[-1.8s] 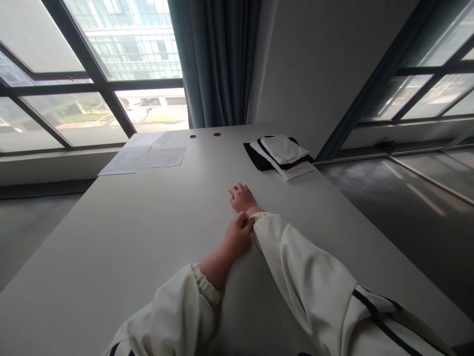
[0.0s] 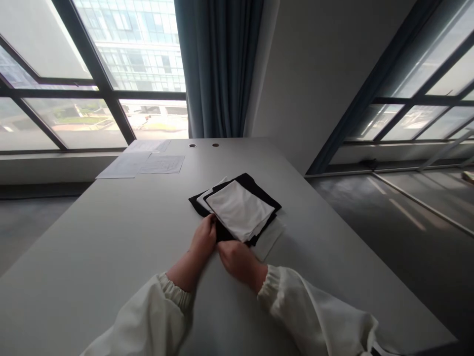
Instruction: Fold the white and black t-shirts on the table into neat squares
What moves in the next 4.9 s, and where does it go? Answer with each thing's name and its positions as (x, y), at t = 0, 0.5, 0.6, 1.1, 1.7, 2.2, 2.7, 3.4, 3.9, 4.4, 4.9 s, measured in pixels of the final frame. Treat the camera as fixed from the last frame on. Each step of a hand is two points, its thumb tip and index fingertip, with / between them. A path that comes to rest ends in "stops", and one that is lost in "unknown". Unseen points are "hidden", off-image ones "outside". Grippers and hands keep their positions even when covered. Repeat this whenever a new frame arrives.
cream-white t-shirt: (239, 209) (231, 217) (227, 221) (203, 252) (195, 239) (200, 245) (131, 201) (127, 217) stops
small plain black t-shirt: (252, 188) (231, 225) (231, 225) (231, 225) (231, 225) (231, 225) (228, 225) (208, 270) (87, 252) (1, 261) (1, 261)
white t-shirt: (267, 237) (268, 253) (268, 253) (268, 253) (268, 253) (268, 253) (268, 253) (268, 253) (233, 230) (238, 218) (226, 225)
black t-shirt with yellow and white print: (201, 206) (256, 193) stops
left hand: (214, 225)/(218, 217) (227, 254)/(231, 230) (229, 257)/(231, 227) (188, 241)/(177, 232) (153, 230)/(146, 227) (199, 247)/(203, 245) (109, 178)/(111, 179) (209, 264)/(209, 243) (90, 183)/(88, 164) (131, 241)/(116, 228) (158, 213)/(158, 209)
right hand: (220, 248)/(217, 251) (240, 230)/(244, 225) (232, 239)/(236, 240) (209, 281)/(217, 283) (237, 242)/(240, 248) (219, 254)/(227, 255) (238, 239)/(231, 212) (220, 239)/(228, 256) (245, 203)/(247, 211) (265, 253)/(259, 245) (227, 253)/(238, 261)

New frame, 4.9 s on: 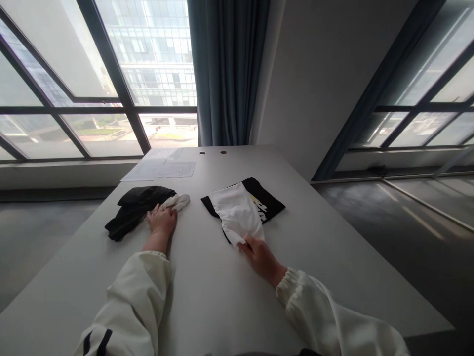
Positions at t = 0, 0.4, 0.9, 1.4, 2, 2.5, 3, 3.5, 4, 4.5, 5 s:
white t-shirt: (238, 212) (227, 221) (232, 234) (222, 228) (225, 255) (168, 221) (130, 199) stops
black t-shirt with yellow and white print: (261, 201) (261, 201) (261, 201) (261, 201) (261, 201) (261, 201) (261, 201) (246, 208) (257, 224) (247, 216) (244, 214)
left hand: (175, 210)/(174, 207) (230, 259)/(227, 233) (192, 223)/(192, 228) (218, 242)/(213, 221) (192, 212)/(193, 219) unknown
right hand: (237, 243)/(246, 251) (230, 216)/(236, 226) (257, 208)/(265, 221) (232, 256)/(229, 234) (249, 247)/(248, 253) (234, 255)/(231, 254) (255, 233)/(249, 223) (257, 211)/(256, 212) (236, 236)/(237, 242) (256, 217)/(257, 223) (242, 228)/(240, 223)

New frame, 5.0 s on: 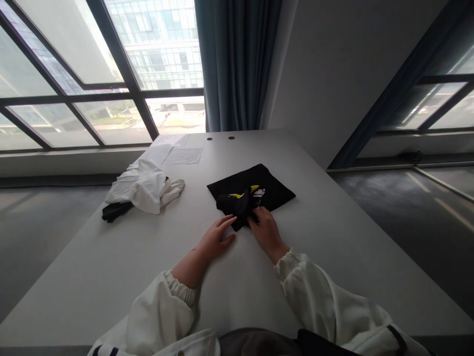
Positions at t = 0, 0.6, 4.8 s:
black t-shirt with yellow and white print: (241, 204) (239, 216) (149, 190)
left hand: (233, 235)/(238, 216) (228, 225)/(230, 228) unknown
right hand: (248, 217)/(246, 212) (243, 226)/(239, 227) (254, 216)/(249, 211)

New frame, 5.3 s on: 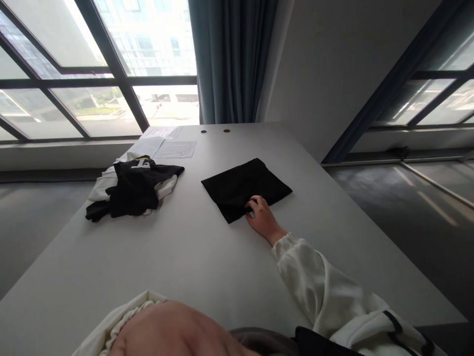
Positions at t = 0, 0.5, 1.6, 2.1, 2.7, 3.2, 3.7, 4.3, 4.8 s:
large plain black t-shirt: (247, 188) (247, 188) (243, 212) (236, 215) (230, 219) (237, 216) (223, 216) (225, 216) (138, 161)
right hand: (249, 213)/(245, 208) (250, 210)/(246, 202) (238, 237)/(240, 232) (287, 189)/(295, 192) (251, 229)/(249, 213) (280, 218)/(272, 204) (266, 218)/(263, 216) (251, 215)/(242, 213) (230, 238)/(225, 235)

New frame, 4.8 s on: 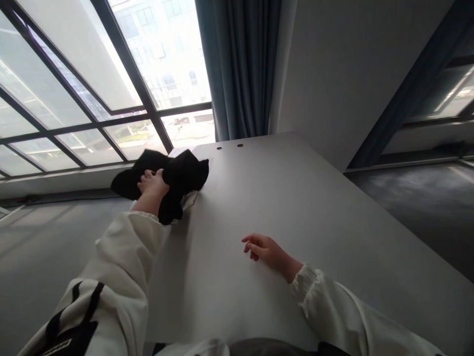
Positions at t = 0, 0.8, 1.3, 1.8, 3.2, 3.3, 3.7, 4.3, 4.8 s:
large plain black t-shirt: (167, 178) (163, 199) stops
left hand: (169, 185)/(162, 173) (232, 218)/(234, 215) (241, 227)/(244, 226) (235, 237)/(238, 226) (233, 217)/(234, 210) (234, 217)/(234, 209) stops
right hand: (246, 246)/(242, 243) (217, 278)/(218, 276) (217, 277)/(230, 277) (256, 229)/(254, 230) (255, 215)/(252, 207) (254, 216)/(251, 207) (255, 220)/(251, 211) stops

